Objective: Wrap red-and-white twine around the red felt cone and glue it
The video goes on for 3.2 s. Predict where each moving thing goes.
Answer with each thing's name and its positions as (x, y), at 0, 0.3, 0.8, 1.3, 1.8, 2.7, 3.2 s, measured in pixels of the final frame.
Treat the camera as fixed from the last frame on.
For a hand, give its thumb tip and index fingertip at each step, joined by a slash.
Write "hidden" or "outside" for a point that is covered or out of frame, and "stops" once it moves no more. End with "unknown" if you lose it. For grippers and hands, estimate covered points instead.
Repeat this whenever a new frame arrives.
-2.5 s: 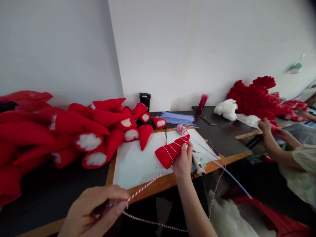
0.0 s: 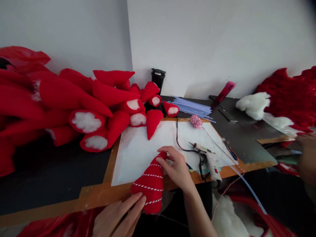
red felt cone with twine spiral: (151, 184) (148, 183) (150, 187) (150, 188) (150, 176) (154, 177) (154, 174)
red-and-white twine: (148, 203) (141, 199) (142, 205) (142, 211) (142, 217) (134, 182) (153, 189)
left hand: (134, 211)/(143, 200) (129, 204)/(138, 197) unknown
right hand: (158, 161)/(157, 153) (160, 167)/(156, 156) (156, 163)/(158, 147) (160, 169)/(163, 143) (153, 198)/(153, 181) (169, 190)/(163, 188) (163, 192)/(160, 189)

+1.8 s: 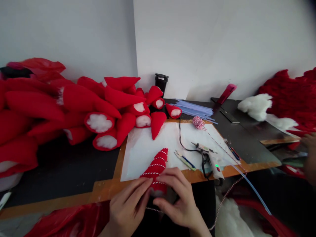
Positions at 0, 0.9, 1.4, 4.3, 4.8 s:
red-and-white twine: (150, 208) (142, 177) (160, 182) (155, 201) (154, 200)
white hot glue gun: (214, 162) (214, 162) (214, 162) hidden (189, 192)
left hand: (144, 189)/(152, 182) (142, 178)/(147, 177) (154, 187)/(160, 177) (146, 187)/(152, 195) (146, 187)/(153, 195)
right hand: (159, 191)/(159, 176) (174, 186)/(168, 183) (168, 187)/(165, 183) unknown

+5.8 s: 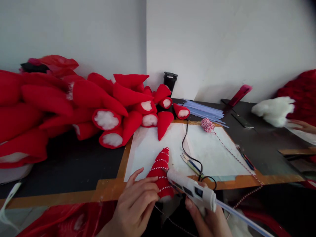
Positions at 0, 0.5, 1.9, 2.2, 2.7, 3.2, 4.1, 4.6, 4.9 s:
red-and-white twine: (159, 208) (158, 208) (159, 211) (158, 211) (158, 210) (158, 213) (149, 205) (153, 197) (152, 198)
white hot glue gun: (192, 189) (195, 187) (187, 170) (185, 167) (187, 167) (225, 153) (229, 160) stops
small thread snips: (192, 165) (192, 165) (192, 165) (192, 165) (192, 165) (192, 165) (179, 193) (157, 211) (154, 209)
left hand: (150, 193)/(158, 202) (149, 193)/(157, 203) (150, 194)/(158, 204) (149, 194)/(157, 205) (149, 194)/(158, 204) (151, 191)/(156, 199) (140, 193)/(143, 190) (143, 208)/(148, 208) (143, 208)/(147, 210)
right hand: (188, 202)/(187, 184) (190, 197)/(189, 186) (183, 180)/(182, 173) (180, 177)/(180, 167) (184, 176)/(184, 171) (219, 153)/(224, 161) (183, 196)/(178, 188) (163, 208)/(156, 221) (161, 206)/(156, 220)

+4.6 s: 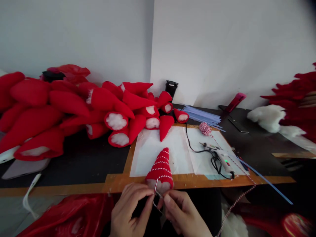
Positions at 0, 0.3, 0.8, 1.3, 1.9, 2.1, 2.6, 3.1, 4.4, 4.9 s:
red felt cone with twine spiral: (161, 170) (161, 170) (161, 170) (161, 170) (162, 167) (161, 167) (161, 166) (162, 167) (166, 168) (167, 168)
red-and-white twine: (156, 189) (155, 189) (153, 195) (237, 191) stops
white hot glue gun: (223, 159) (223, 159) (223, 159) (223, 159) (223, 159) (223, 159) (223, 159) (223, 159) (252, 174) hidden
small thread snips: (160, 196) (158, 195) (156, 194) (189, 165) (192, 167) stops
right hand: (166, 195)/(158, 209) (164, 193)/(159, 209) (161, 197)/(162, 215) (188, 167)/(187, 161) (169, 182)/(164, 178) (169, 181)/(164, 177) (168, 182)/(162, 179) (166, 186)/(166, 169) (233, 185)/(231, 175) unknown

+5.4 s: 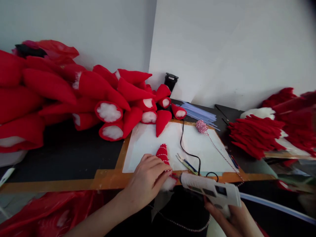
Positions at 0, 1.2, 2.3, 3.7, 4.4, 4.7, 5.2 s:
white hot glue gun: hidden (226, 163) (228, 169) stops
left hand: (170, 171)/(173, 173) (166, 171)/(172, 173) (166, 172)/(172, 176) (157, 174)/(161, 175) (159, 171)/(161, 178) (157, 173)/(162, 180) (152, 175)/(157, 178)

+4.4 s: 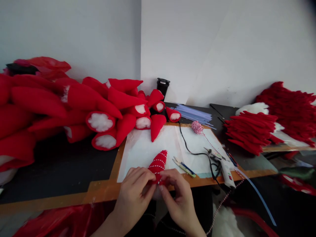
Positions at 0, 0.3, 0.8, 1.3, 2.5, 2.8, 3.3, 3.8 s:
red felt cone with twine spiral: (157, 169) (156, 169) (155, 170) (155, 169) (155, 173) (171, 169) (173, 177) (164, 170)
left hand: (153, 177)/(155, 184) (151, 180)/(156, 187) (146, 183)/(151, 186) (148, 185)/(150, 177) (143, 186)/(145, 173) (149, 194)/(149, 178) (153, 184)/(154, 176) (162, 184)/(155, 165)
right hand: (164, 186)/(161, 176) (161, 189)/(170, 169) (160, 193)/(172, 170) (159, 195)/(166, 174) (169, 176)/(166, 157) (181, 163)/(169, 153) (186, 166)/(165, 154) (181, 149)/(171, 144)

